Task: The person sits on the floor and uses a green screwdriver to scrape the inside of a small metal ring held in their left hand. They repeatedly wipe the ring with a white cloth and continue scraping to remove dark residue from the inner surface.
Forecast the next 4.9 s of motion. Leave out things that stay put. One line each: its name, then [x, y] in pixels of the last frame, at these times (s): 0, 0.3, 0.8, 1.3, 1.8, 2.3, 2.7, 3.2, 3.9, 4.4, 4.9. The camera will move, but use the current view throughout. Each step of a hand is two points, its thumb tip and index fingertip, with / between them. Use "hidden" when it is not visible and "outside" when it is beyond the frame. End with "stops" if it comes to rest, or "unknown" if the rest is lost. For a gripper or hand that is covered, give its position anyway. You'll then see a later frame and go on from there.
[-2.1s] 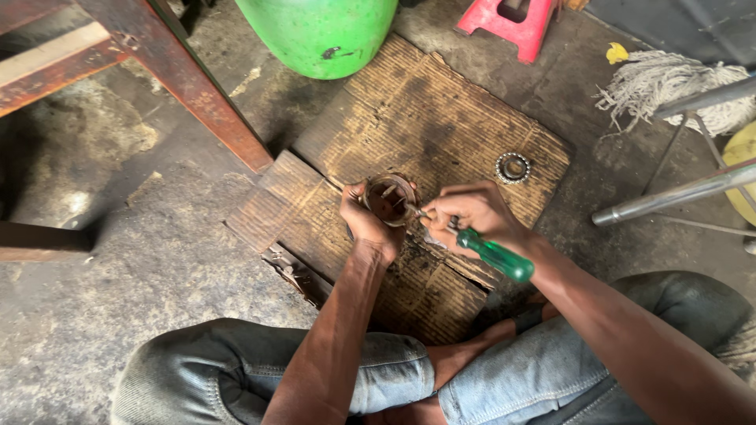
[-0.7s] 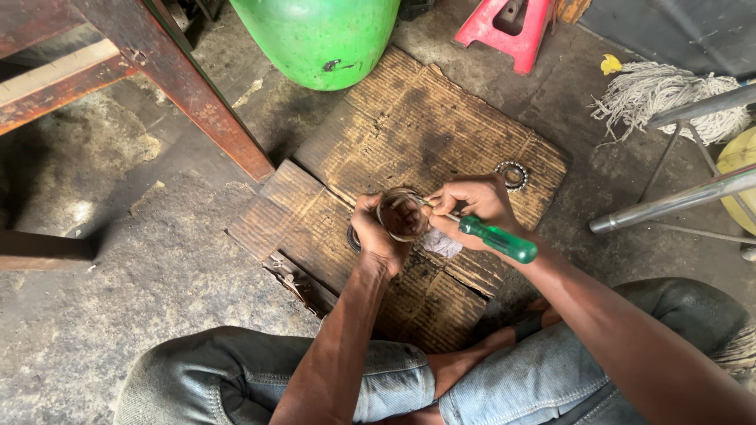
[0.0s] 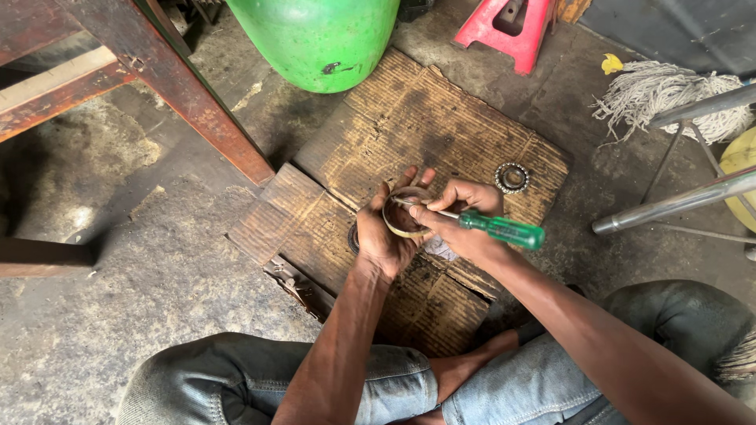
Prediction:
small metal ring: [409, 211] [406, 215] [404, 215] [404, 212] [406, 212] [405, 213] [406, 213] [402, 211] [401, 212] [395, 212] [380, 213]
green-handled screwdriver: [470, 220] [471, 216] [471, 221] [468, 225] [470, 216] [470, 215] [473, 215] [471, 216] [463, 217] [452, 226] [514, 174]
left hand: [380, 187]/[418, 171] [386, 191]/[421, 173] [387, 192]/[420, 174] [383, 188]/[423, 181] [384, 187]/[426, 182] [384, 190]/[423, 183] [383, 188]/[422, 179] [370, 196]/[408, 176] [376, 195]/[402, 180] [368, 201]/[397, 186] [356, 194]/[384, 184]
right hand: [418, 209]/[433, 211] [414, 217]/[436, 219] [414, 221]/[440, 221] [413, 223]/[433, 221] [415, 218]/[435, 217] [414, 221]/[437, 218] [420, 206]/[441, 210] [416, 210]/[431, 212] [406, 211]/[425, 213] [401, 217]/[421, 221] [448, 176]/[467, 178]

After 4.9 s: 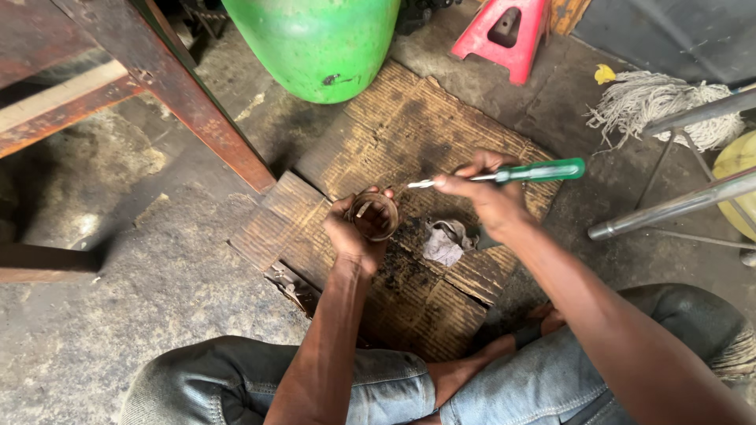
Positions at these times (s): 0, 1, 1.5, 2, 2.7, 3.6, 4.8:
small metal ring: [374, 216] [390, 231] [398, 238] [380, 228] [367, 229] [391, 216] [381, 219]
green-handled screwdriver: [503, 175] [480, 169] [494, 163] [518, 174] [489, 225] stops
stained white cloth: [445, 242] [442, 222] [419, 200] [392, 189] [455, 151] [430, 195] [402, 207]
left hand: [350, 198]/[378, 188] [423, 237]/[426, 216] [397, 197]/[402, 193] [371, 200]/[378, 178] [355, 187]/[374, 182] [401, 223]/[415, 197] [390, 199]/[396, 202]
right hand: [440, 179]/[459, 180] [441, 194]/[449, 196] [456, 163]/[474, 169] [503, 193]/[509, 202] [461, 157]/[461, 154] [436, 180]/[436, 185] [419, 243]/[400, 236]

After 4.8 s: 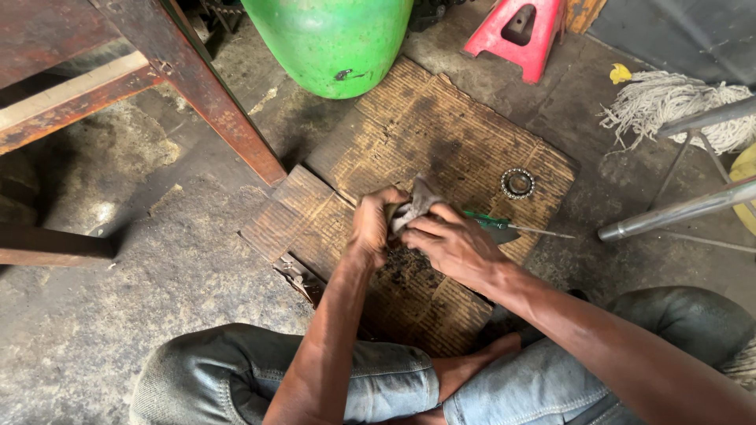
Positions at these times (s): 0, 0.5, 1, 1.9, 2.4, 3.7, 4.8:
small metal ring: [392, 217] [392, 217] [394, 211] [398, 216] hidden [408, 218] [421, 189]
stained white cloth: [413, 205] [418, 234] [421, 223] [418, 245] [421, 243] [453, 207] [420, 244]
left hand: [401, 197]/[407, 201] [389, 198]/[400, 190] [384, 191]/[400, 182] [397, 187]/[411, 200] [408, 191]/[421, 190] [403, 191]/[426, 193] [417, 172]/[428, 157]
right hand: [429, 242]/[410, 234] [440, 198]/[434, 207] [416, 229]/[410, 221] [430, 244]/[413, 230] [424, 216]/[413, 219] [429, 247]/[409, 237] [425, 220]/[412, 203]

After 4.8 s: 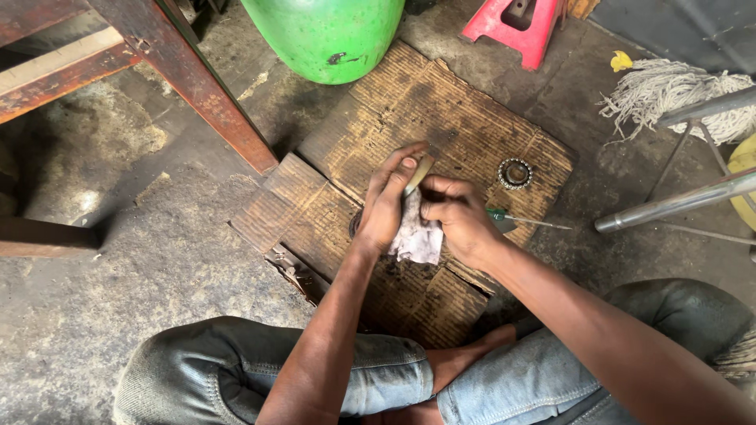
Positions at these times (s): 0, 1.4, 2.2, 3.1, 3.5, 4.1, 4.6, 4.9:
small metal ring: [418, 176] [391, 194] hidden [384, 194] [406, 196] [406, 193] [392, 189] [398, 184]
stained white cloth: [416, 233] [410, 223] [415, 236] [436, 218] [403, 245] [411, 242] [451, 205] [407, 223]
left hand: [413, 157]/[425, 142] [394, 172]/[410, 173] [405, 181]/[414, 174] [358, 158]/[406, 169] [397, 172]/[413, 166] [407, 174]/[426, 177] [388, 168]/[405, 163] [387, 161]/[410, 168]
right hand: [421, 207]/[408, 190] [435, 237]/[411, 212] [425, 214]/[419, 209] [440, 213]/[434, 195] [411, 231]/[406, 214] [408, 229]/[402, 212] [450, 181]/[442, 172] [430, 222]/[409, 194]

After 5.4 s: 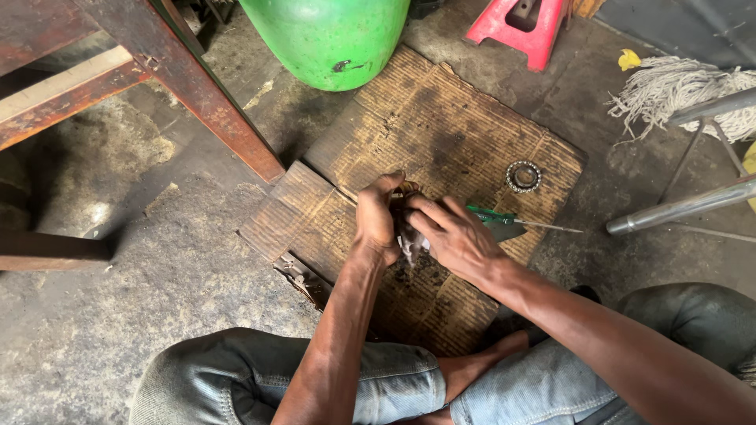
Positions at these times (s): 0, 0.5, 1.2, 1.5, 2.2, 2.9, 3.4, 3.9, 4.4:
small metal ring: [403, 199] [408, 203] [381, 196] [384, 199] [404, 214] [405, 202] [416, 217] [397, 202] [399, 213]
stained white cloth: [411, 241] [406, 271] [470, 219] [462, 225] [416, 244] [428, 224] [422, 271] [462, 251] [418, 201]
left hand: [398, 176]/[418, 189] [405, 186]/[417, 185] [352, 169]/[397, 168] [358, 182]/[397, 172] [406, 196]/[416, 184] [401, 190]/[423, 178] [428, 207]/[427, 188] [378, 192]/[393, 148] [404, 186]/[415, 173]
right hand: [434, 234]/[414, 215] [422, 249]/[412, 236] [475, 181]/[467, 179] [464, 198]/[459, 202] [417, 226]/[414, 215] [429, 229]/[420, 203] [421, 244]/[418, 246] [445, 212]/[428, 221] [416, 239]/[408, 210]

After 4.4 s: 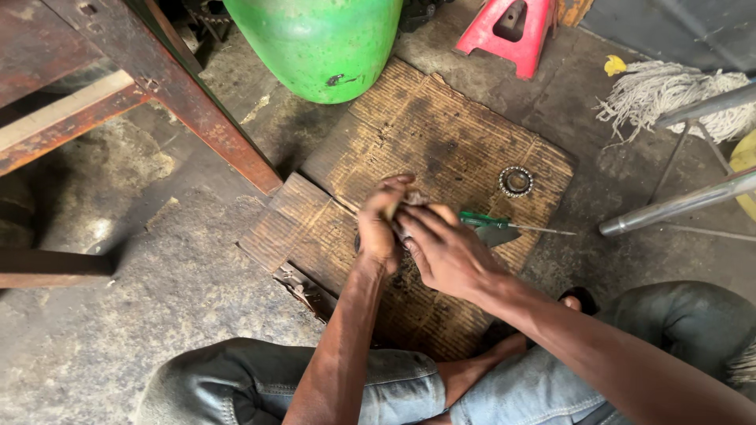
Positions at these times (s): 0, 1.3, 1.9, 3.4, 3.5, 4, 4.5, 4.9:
small metal ring: [396, 218] hidden [365, 219] hidden hidden [386, 208] [397, 213] [395, 211]
green-handled screwdriver: [501, 224] [501, 224] [501, 224] [490, 133] [489, 133] [492, 175] [469, 244] [460, 266]
stained white cloth: [413, 207] [409, 221] [461, 291] [453, 293] stops
left hand: [400, 192]/[410, 179] [393, 204]/[367, 193] [334, 212]/[381, 172] [439, 217]/[440, 210] [436, 219]/[439, 211] [365, 186]/[395, 178] [390, 204]/[407, 184] [383, 201]/[402, 184]
right hand: [414, 243]/[405, 216] [432, 249]/[411, 236] [461, 279]/[472, 263] [468, 152]/[471, 130] [465, 157]/[466, 134] [437, 209]/[439, 204] [414, 229]/[427, 230] [417, 234]/[429, 241]

